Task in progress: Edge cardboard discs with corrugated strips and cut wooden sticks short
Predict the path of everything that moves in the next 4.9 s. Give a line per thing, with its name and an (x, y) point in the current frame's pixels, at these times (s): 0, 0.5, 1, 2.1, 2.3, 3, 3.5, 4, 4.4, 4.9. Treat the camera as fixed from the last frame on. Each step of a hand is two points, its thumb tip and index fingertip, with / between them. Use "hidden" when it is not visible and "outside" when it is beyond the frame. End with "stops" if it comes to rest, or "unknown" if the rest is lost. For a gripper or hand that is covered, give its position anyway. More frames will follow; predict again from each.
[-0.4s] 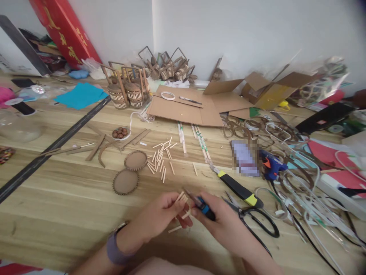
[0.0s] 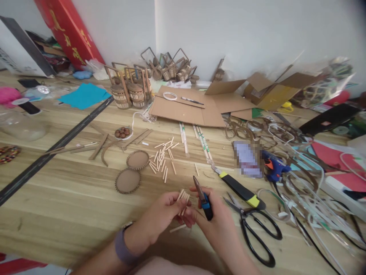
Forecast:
blue-handled needle-nose pliers: (204, 201) (198, 207) (217, 169) (211, 177) (203, 192) (279, 169) (233, 184) (209, 200) (226, 233) (322, 201)
bunch of short wooden sticks: (183, 198) (182, 196) (182, 194) (185, 200) (186, 202) (183, 201) (176, 191) (170, 182) (146, 167) (162, 177)
clear green-printed chopstick wrapper: (201, 142) (201, 142) (202, 140) (206, 155) (198, 163) (231, 183) (218, 182) (201, 193) (254, 198) (307, 202)
wooden chopstick: hidden hidden hidden (206, 158) (198, 165) (224, 181) (210, 185) (190, 188) (172, 188) (183, 202)
wooden chopstick: hidden hidden hidden (208, 157) (200, 165) (227, 184) (213, 186) (192, 189) (176, 188) (187, 203)
left hand: (193, 196)/(191, 211) (194, 195)/(194, 206) (178, 197)/(181, 199) (184, 200)/(186, 201) (187, 203)/(182, 217) (185, 202)/(177, 216) (187, 200)/(181, 218) (178, 183)/(181, 188) (158, 169)/(159, 177) (171, 176)/(170, 184)
right hand: (190, 207)/(191, 193) (183, 211)/(186, 196) (212, 171)/(213, 170) (201, 178)/(202, 183) (191, 188)/(191, 192) (255, 159)/(250, 173) (223, 174)/(221, 190) (195, 198)/(205, 210) (214, 231)/(219, 241) (302, 199)/(308, 206)

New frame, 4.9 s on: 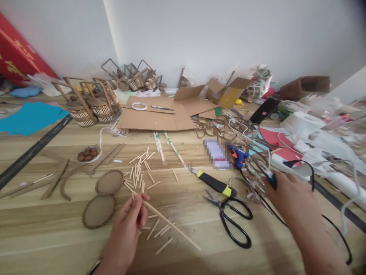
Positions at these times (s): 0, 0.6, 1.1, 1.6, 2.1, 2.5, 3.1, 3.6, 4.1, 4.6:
blue-handled needle-nose pliers: (269, 176) (175, 230) (201, 197) (184, 200) (177, 213) (194, 227) (182, 227) stops
bunch of short wooden sticks: (136, 196) (144, 196) (160, 203) (166, 212) (159, 209) (160, 210) (168, 223) stops
clear green-printed chopstick wrapper: (259, 182) (264, 189) (264, 189) (264, 189) (264, 189) (264, 189) hidden hidden hidden hidden
wooden chopstick: (162, 216) (160, 217) (194, 195) (169, 189) (158, 185) (164, 185) (179, 193) stops
wooden chopstick: (162, 218) (158, 218) (195, 204) (195, 199) stops
left hand: (143, 193)/(148, 200) (152, 192)/(156, 204) (164, 200)/(167, 216) (172, 208)/(174, 221) (168, 203)/(171, 214) (165, 206)/(168, 217) (177, 221)/(177, 239) (177, 224)/(177, 243) (175, 222)/(174, 237) (174, 219)/(176, 236)
right hand: (257, 179)/(262, 184) (177, 239)/(178, 241) (191, 198)/(190, 203) (171, 202)/(171, 198) (165, 225)/(162, 204) (183, 239)/(180, 236) (179, 241)/(170, 252) (183, 246)/(172, 253) (174, 238)/(171, 248) (180, 240)/(173, 248)

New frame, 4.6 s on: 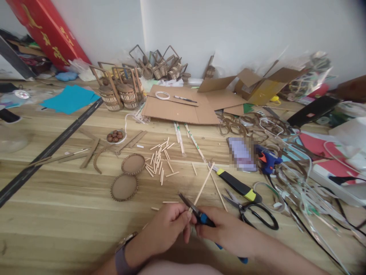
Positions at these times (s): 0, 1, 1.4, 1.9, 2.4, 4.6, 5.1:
blue-handled needle-nose pliers: (202, 218) (220, 214) (200, 198) (195, 195) (202, 205) (156, 259) (183, 191)
bunch of short wooden sticks: (189, 212) (180, 195) (180, 196) (181, 198) (181, 200) (165, 186) (173, 194)
wooden chopstick: (202, 189) (194, 175) (211, 192) (207, 190) (203, 198) (167, 169) (174, 173)
left hand: (194, 210)/(194, 226) (179, 195)/(181, 206) (175, 202)/(179, 208) (174, 202)/(176, 211) (191, 200)/(190, 213) (172, 181)/(171, 187) (183, 188)/(183, 193)
right hand: (199, 231)/(191, 237) (208, 206)/(204, 203) (194, 195)/(199, 199) (193, 194)/(195, 197) (195, 208)/(189, 203) (183, 238)/(165, 225) (179, 201)/(180, 186)

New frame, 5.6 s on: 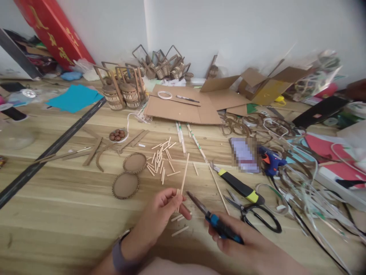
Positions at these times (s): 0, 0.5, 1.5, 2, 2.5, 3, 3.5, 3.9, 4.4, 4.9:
blue-handled needle-nose pliers: (213, 220) (205, 220) (203, 220) (203, 219) (202, 218) (211, 204) (198, 199) (192, 198) (215, 204) (194, 208)
bunch of short wooden sticks: (178, 196) (188, 209) (188, 210) (188, 210) (187, 207) (186, 204) (185, 202) (185, 200) (184, 198) hidden
wooden chopstick: (184, 180) (199, 190) (199, 194) (200, 194) (200, 191) (195, 199) (202, 197) (201, 195) (199, 208) (196, 202)
left hand: (185, 192)/(185, 203) (198, 208)/(196, 227) (195, 212)/(194, 225) (196, 208)/(193, 226) (192, 206)/(190, 223) (183, 205)/(185, 215) (175, 205)/(179, 211) (173, 207)/(177, 214) (189, 197)/(186, 211) (194, 210)/(191, 226)
right hand: (216, 238)/(207, 230) (216, 247)/(199, 236) (207, 239)/(203, 237) (215, 246)/(201, 236) (206, 239)/(198, 231) (208, 203)/(202, 198) (195, 198)/(197, 199) (194, 200)/(192, 199) (204, 203)/(204, 206) (199, 215)/(182, 197)

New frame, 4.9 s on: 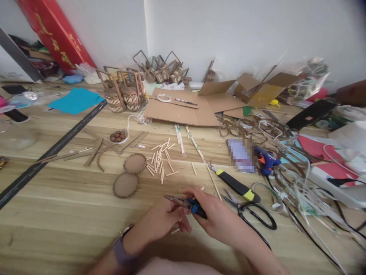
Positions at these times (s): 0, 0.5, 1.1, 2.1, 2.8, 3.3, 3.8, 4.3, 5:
blue-handled needle-nose pliers: (193, 205) (188, 202) (208, 213) (201, 216) (202, 217) (203, 218) (202, 219) (201, 219) (202, 200)
bunch of short wooden sticks: hidden hidden (178, 195) (185, 206) (187, 208) (187, 208) (185, 208) (186, 207) (185, 203)
wooden chopstick: (194, 200) (183, 186) (183, 187) (194, 197) (196, 200) (196, 198) (195, 199) (195, 201) (192, 203)
left hand: (193, 207)/(190, 222) (187, 194)/(185, 202) (187, 192)/(185, 205) (195, 207)/(191, 221) (195, 210)/(191, 224) (195, 212)/(190, 223) (195, 205)/(191, 223) (195, 207)/(190, 226) (183, 206)/(186, 215)
right hand: (197, 212)/(181, 195) (182, 212)/(182, 186) (199, 219)/(197, 215) (193, 228)/(188, 230) unknown

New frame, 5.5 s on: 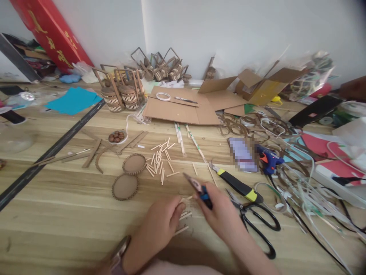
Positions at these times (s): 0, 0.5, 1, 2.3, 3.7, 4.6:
blue-handled needle-nose pliers: (204, 196) (193, 206) (188, 204) (204, 221) (222, 193) (217, 184)
bunch of short wooden sticks: (183, 200) hidden hidden (187, 210) (177, 196) (179, 199)
wooden chopstick: (191, 198) (187, 204) (181, 211) (190, 211) (180, 196) hidden
left hand: (184, 204)/(182, 218) (194, 209)/(191, 226) (189, 197)/(190, 208) (199, 212)/(191, 231) (180, 196)/(175, 213) (170, 190)/(172, 183)
right hand: (199, 194)/(201, 198) (193, 213)/(185, 205) (182, 217)/(182, 186) (204, 240)/(198, 238) (221, 197)/(219, 192) (220, 190)/(217, 184)

